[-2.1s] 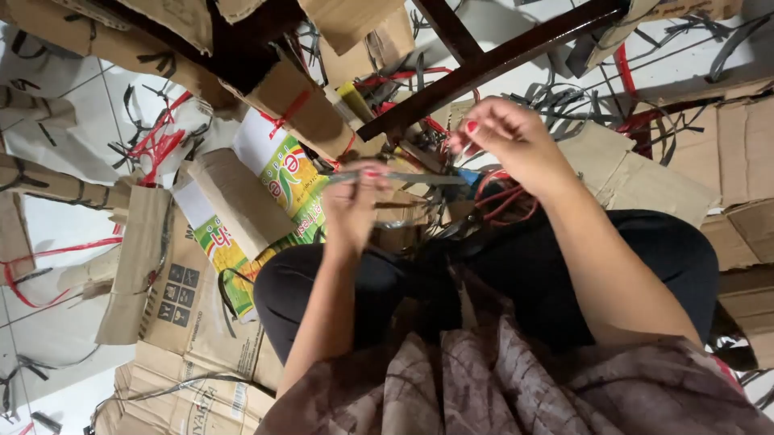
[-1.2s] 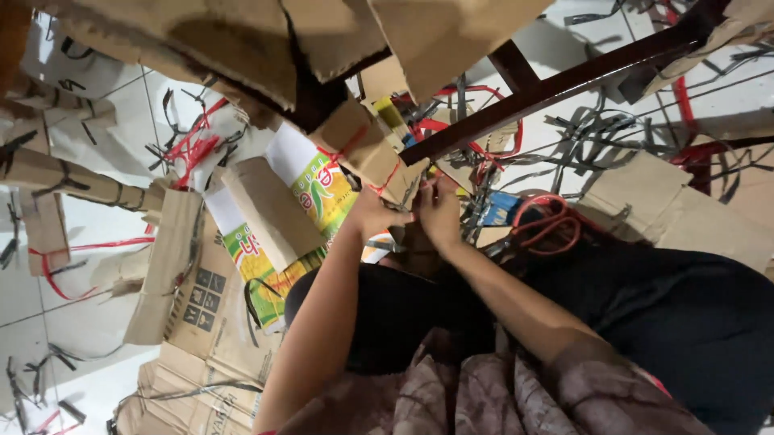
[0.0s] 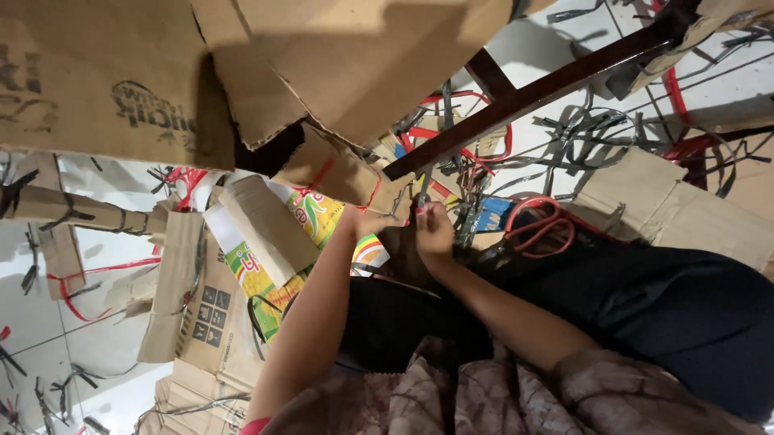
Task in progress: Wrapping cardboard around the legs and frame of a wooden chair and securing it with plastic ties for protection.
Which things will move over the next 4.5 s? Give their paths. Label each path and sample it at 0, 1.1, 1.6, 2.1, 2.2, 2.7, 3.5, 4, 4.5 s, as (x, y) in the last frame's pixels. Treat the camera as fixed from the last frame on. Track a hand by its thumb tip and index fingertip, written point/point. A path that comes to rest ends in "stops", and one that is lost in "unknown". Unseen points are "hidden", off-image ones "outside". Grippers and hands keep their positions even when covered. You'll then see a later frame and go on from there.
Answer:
black plastic tie: (423, 188) (395, 201) (399, 211) (395, 208) (397, 205) (399, 208) (403, 216) (398, 209) (393, 207)
left hand: (415, 223)/(394, 182) (375, 187)/(376, 187) (352, 179)/(368, 192) (391, 223)/(392, 218) (392, 215)/(393, 220) (391, 227)/(391, 226) (407, 231)/(398, 227) (402, 219)/(392, 223) (390, 231)/(396, 208)
right hand: (420, 210)/(422, 214) (406, 187)/(406, 189) (410, 210)/(412, 207) (404, 216)/(402, 199) (412, 225)/(404, 213) (418, 242)/(418, 233) (403, 237)/(413, 240) (410, 223)/(409, 223) (398, 238)/(399, 238)

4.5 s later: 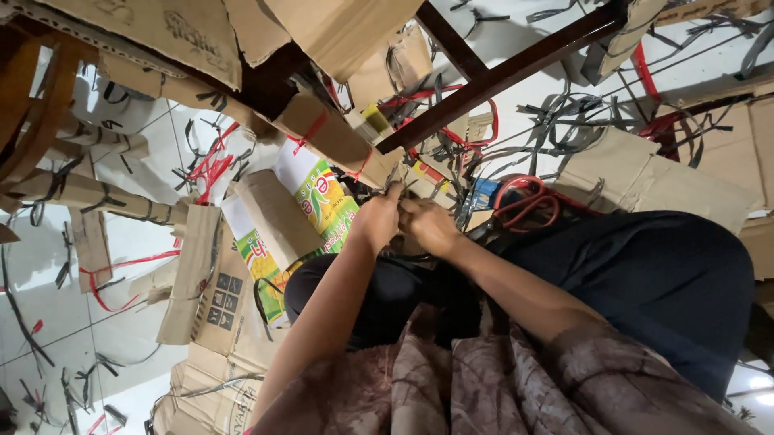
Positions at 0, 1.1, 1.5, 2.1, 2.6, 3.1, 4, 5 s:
black plastic tie: (395, 190) (396, 200) (398, 200) (396, 199) (397, 204) (399, 207) (404, 205) (405, 219)
left hand: (392, 213)/(398, 190) (384, 217)/(374, 222) (377, 212)/(365, 208) (378, 204)/(375, 208) (394, 219)/(394, 215) (395, 209)/(390, 213) (406, 211)/(394, 211) (406, 210)/(401, 214)
right hand: (401, 220)/(402, 220) (411, 202)/(411, 195) (425, 198)/(422, 197) (417, 190)/(419, 196) (419, 197)/(418, 199) (410, 216)/(408, 217) (436, 202)/(434, 196) (414, 223)/(412, 222)

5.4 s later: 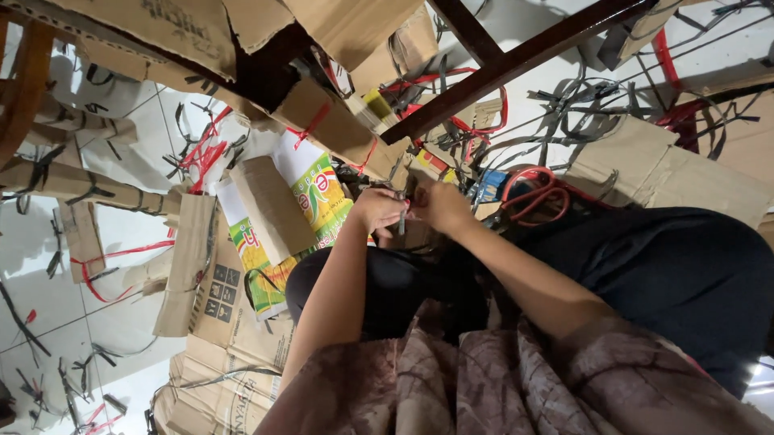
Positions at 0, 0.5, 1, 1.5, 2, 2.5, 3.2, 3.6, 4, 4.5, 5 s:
black plastic tie: (403, 208) (401, 206) (398, 197) (403, 194) (406, 194) (405, 187) (408, 192) (400, 200) (405, 185) (413, 191) (400, 195)
red-handled scissors: (524, 202) (524, 202) (524, 202) (524, 202) (524, 202) (524, 202) (524, 202) (524, 202) (510, 192) (517, 193) (442, 213)
left hand: (406, 205)/(398, 198) (399, 211)/(395, 202) (398, 210)/(398, 204) (408, 203)/(407, 200) (395, 200)/(395, 200) (391, 200)/(385, 204) (402, 205)/(401, 197) (397, 193)/(398, 195) (397, 194)/(400, 197) (393, 198)/(388, 204) (384, 209)/(381, 208)
right hand: (411, 212)/(416, 203) (415, 203)/(411, 201) (406, 198)/(409, 197) (411, 192)/(408, 200) (414, 188)/(415, 190) (429, 177)/(430, 174) (427, 174)/(426, 180) (410, 206)/(413, 199) (520, 182)/(523, 179) (517, 230)/(533, 218) (440, 220)/(469, 235)

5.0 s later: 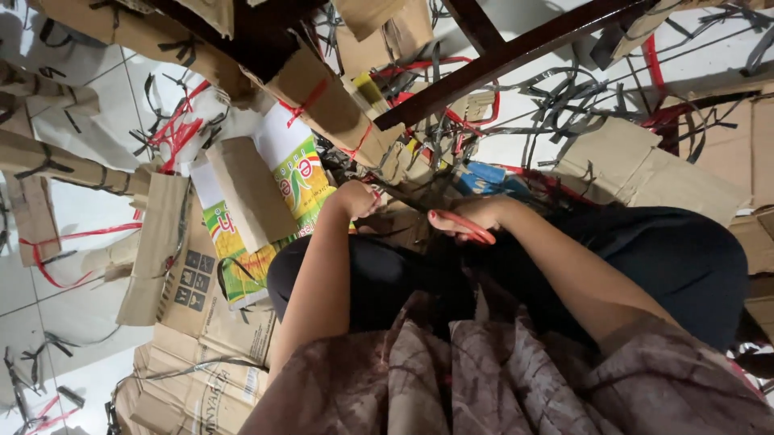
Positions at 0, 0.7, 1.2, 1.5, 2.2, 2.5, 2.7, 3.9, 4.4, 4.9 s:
black plastic tie: (385, 193) (384, 194) (387, 194) (387, 197) (390, 202) (380, 183) (402, 203) (449, 184) (470, 197) hidden
red-handled scissors: (433, 214) (418, 207) (418, 211) (421, 210) (414, 208) (492, 201) (514, 180) (523, 173) stops
short curved cardboard piece: (252, 193) (252, 193) (252, 193) (252, 193) (252, 193) (252, 193) (252, 193) (252, 193) (252, 193) (250, 176)
left hand: (368, 206)/(365, 205) (371, 198)/(372, 201) (373, 188)/(373, 203) (376, 192)/(377, 206) (383, 220)/(377, 220) (354, 189)/(349, 174) (386, 188)/(378, 183) (416, 203)/(424, 198) (426, 194)/(430, 189) (300, 200)/(265, 202)
right hand: (430, 221)/(457, 237) (411, 204)/(420, 225) (406, 214)/(422, 240) (412, 210)/(427, 236) (410, 207)/(443, 232) (508, 207)/(520, 197) (482, 196)/(491, 187) (507, 183)/(510, 154) (499, 213)/(500, 183) (501, 215)/(502, 196)

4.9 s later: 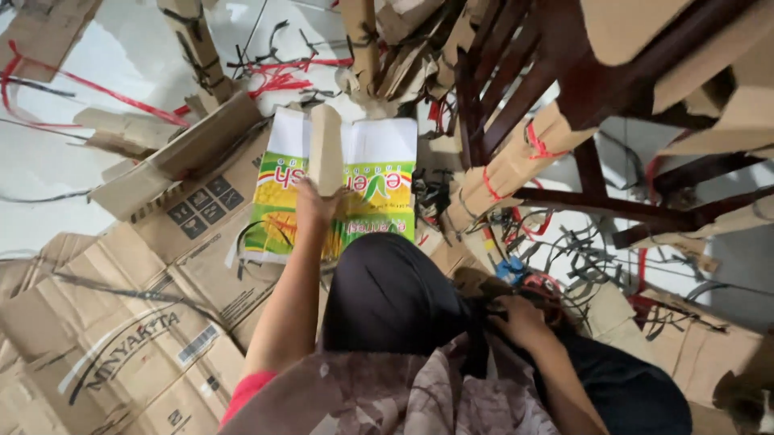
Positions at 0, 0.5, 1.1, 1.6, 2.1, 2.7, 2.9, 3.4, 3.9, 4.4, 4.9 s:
short curved cardboard piece: (324, 151) (403, 130) (583, 308) (579, 268) (574, 287) (505, 265) (490, 243) (509, 301) (504, 306) (481, 288) (483, 310)
long folded cardboard strip: hidden hidden hidden hidden hidden hidden hidden (397, 88) (418, 84) (402, 105) (621, 375)
left hand: (345, 199)/(310, 179) (366, 176)/(417, 190) (550, 307)/(523, 294) (526, 292)/(503, 275) (547, 345)/(527, 311) (436, 253)/(425, 205) (315, 226)/(300, 197) (384, 175)/(386, 156) (431, 115)/(424, 109) (353, 190)/(354, 178) (411, 335)/(421, 334)
right hand: (493, 315)/(496, 300) (487, 312)/(488, 295) (655, 298)/(607, 268) (582, 283)/(615, 269) (549, 297)/(575, 283) (479, 280)/(524, 235) (478, 278)/(513, 235) (521, 338)/(530, 320) (532, 322)/(532, 313) (504, 341)/(521, 305) (626, 404)/(588, 311)

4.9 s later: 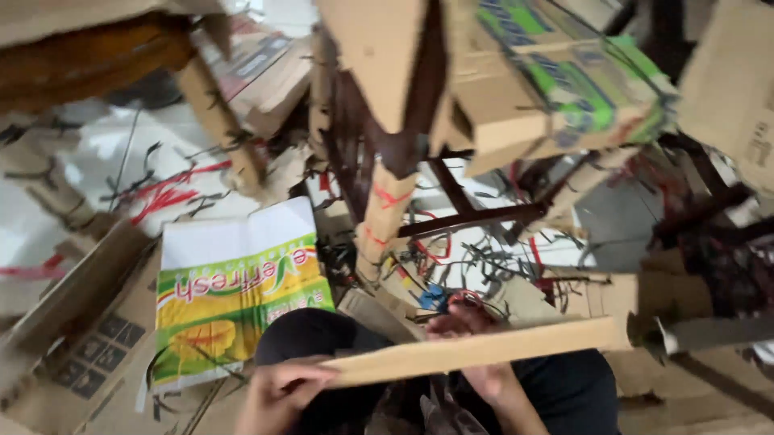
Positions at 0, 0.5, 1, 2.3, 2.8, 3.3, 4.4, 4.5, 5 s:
long folded cardboard strip: (474, 350) (537, 234) (505, 220) (471, 204) (459, 215) (463, 214) (467, 234) (466, 233) (457, 237)
left hand: (321, 388)/(329, 383) (467, 319)/(460, 335) (504, 245)/(483, 209) (450, 224)/(475, 196) (468, 235)/(476, 195) (466, 221)/(472, 209) (459, 245)/(479, 231) (453, 245)/(478, 233) (448, 254)/(472, 237)
right hand: (492, 372)/(451, 305) (535, 238)/(510, 230) (505, 226)/(496, 223) (497, 211)/(499, 215) (489, 218)/(485, 208) (572, 202)/(600, 197) (565, 228)/(592, 224) (556, 235)/(582, 231) (555, 240)/(582, 232)

